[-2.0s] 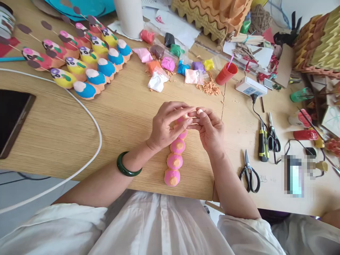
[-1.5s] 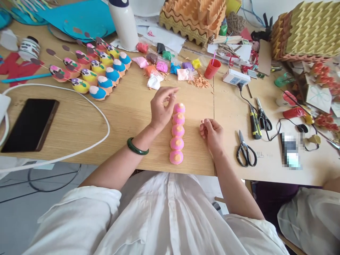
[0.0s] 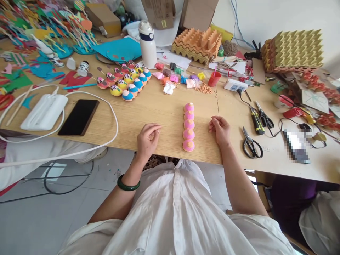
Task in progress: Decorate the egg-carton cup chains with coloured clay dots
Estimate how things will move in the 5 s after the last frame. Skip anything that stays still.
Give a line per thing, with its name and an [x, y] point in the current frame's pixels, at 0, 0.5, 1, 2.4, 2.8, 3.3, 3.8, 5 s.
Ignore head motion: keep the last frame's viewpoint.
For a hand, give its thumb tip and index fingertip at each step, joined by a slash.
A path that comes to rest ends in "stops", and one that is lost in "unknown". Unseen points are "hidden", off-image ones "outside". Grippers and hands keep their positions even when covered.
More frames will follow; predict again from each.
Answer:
small lump of pale pink clay: hidden hidden hidden [211, 118] [210, 113] [201, 104] [201, 106] [198, 105]
left hand: [160, 129]/[163, 128] [186, 121]/[184, 108] [187, 98]/[187, 97] [194, 112]/[193, 100] [193, 110]/[192, 98] [193, 109]/[191, 94] [201, 107]/[202, 102] [199, 106]/[200, 101]
right hand: [211, 117]/[212, 118] [211, 115]/[212, 118] [212, 113]/[213, 118] [210, 115]/[211, 119] [207, 110]/[209, 113] [199, 100]/[201, 102] [202, 99]/[199, 110] [200, 99]/[197, 111]

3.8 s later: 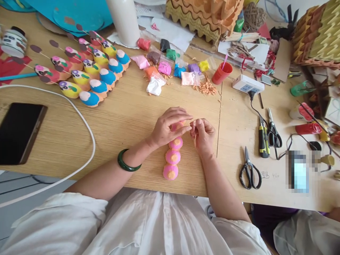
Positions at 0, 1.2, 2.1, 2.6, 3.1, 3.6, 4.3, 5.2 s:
left hand: [192, 128]/[195, 119] [190, 128]/[193, 121] [190, 129]/[194, 119] [190, 128]/[193, 122] [191, 129]/[192, 121] [190, 128]/[191, 124] [186, 122]/[188, 120] [185, 123]/[185, 124]
right hand: [196, 118]/[192, 127] [192, 120]/[187, 131] [193, 123]/[187, 131] [193, 121]/[187, 132] [192, 123]/[187, 131] [192, 123]/[187, 131] [194, 120]/[190, 122] [189, 123]/[186, 122]

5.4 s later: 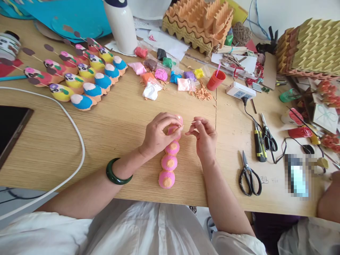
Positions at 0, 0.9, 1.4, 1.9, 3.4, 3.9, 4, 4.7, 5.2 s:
small lump of pale pink clay: [193, 123] [186, 128] [187, 135] [188, 135] [189, 134] [194, 131] [194, 131] hidden hidden
left hand: [180, 125]/[181, 127] [184, 130]/[191, 124] [184, 128]/[188, 126] [184, 129]/[188, 125] [184, 126]/[187, 123] [175, 129]/[181, 128] [176, 130]/[182, 128] [173, 131]/[181, 127] [176, 128]/[178, 127]
right hand: [196, 120]/[194, 120] [186, 125]/[186, 133] [187, 125]/[186, 136] [186, 124]/[185, 136] [188, 121]/[186, 130] [190, 119]/[187, 126] [191, 119]/[187, 126] [175, 127]/[182, 133] [175, 125]/[182, 133]

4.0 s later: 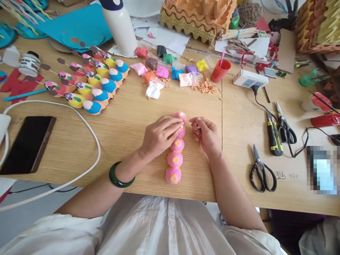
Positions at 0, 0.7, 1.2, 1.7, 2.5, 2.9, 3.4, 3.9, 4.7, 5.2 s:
small lump of pale pink clay: [198, 127] hidden hidden [196, 122] [186, 127] [184, 127] [183, 129] stops
left hand: [179, 127]/[185, 125] [176, 128]/[185, 124] [179, 126]/[181, 125] [175, 121]/[176, 121] [184, 130]/[187, 126] [180, 127]/[185, 124] [182, 129]/[185, 127] [181, 129]/[186, 127] [182, 131]/[186, 128] [182, 131]/[183, 129]
right hand: [193, 115]/[191, 122] [177, 125]/[186, 129] [177, 123]/[186, 130] [193, 120]/[195, 118] [185, 124]/[179, 113] [186, 123]/[183, 126] [183, 125]/[182, 134] stops

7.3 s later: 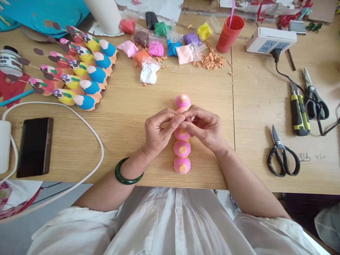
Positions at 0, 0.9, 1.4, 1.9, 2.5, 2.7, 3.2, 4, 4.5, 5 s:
small lump of pale pink clay: hidden hidden hidden hidden [198, 108] [192, 109] [186, 115] [184, 120] stops
tiny pale clay dot: hidden [183, 118] [182, 129] [185, 131] stops
left hand: [186, 115]/[182, 126] [178, 107]/[177, 124] [186, 126]/[169, 134] [188, 133]/[170, 134] [186, 116]/[169, 127] [184, 115]/[178, 115] [186, 120]/[188, 115] [190, 126]/[186, 117] [190, 127]/[185, 119] [189, 124]/[186, 119]
right hand: [179, 125]/[182, 122] [182, 120]/[179, 119] [181, 131]/[177, 137] [181, 132]/[179, 133] [195, 109]/[195, 105] [193, 109]/[189, 105] [183, 118]/[187, 115] [183, 118]/[186, 124] stops

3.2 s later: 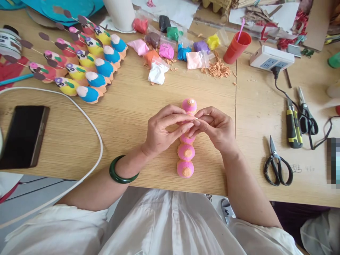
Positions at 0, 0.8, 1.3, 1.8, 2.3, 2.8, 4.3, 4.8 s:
small lump of pale pink clay: [194, 118] [192, 123] [191, 123] [191, 123] [190, 125] [203, 115] [214, 151] [209, 158]
tiny pale clay dot: hidden hidden hidden hidden hidden [181, 113] [188, 154] [188, 152]
left hand: [193, 123]/[195, 118] [198, 129]/[194, 121] [197, 131]/[192, 122] [196, 127]/[193, 123] [192, 125]/[189, 125] [185, 115]/[184, 114] [193, 155]/[190, 154] [191, 154]/[190, 150]
right hand: [193, 121]/[194, 119] [193, 121]/[192, 128] [193, 120]/[190, 126] [193, 120]/[192, 127] [192, 122]/[192, 129] [205, 108]/[201, 117] [216, 148]/[211, 153] [211, 154]/[205, 159]

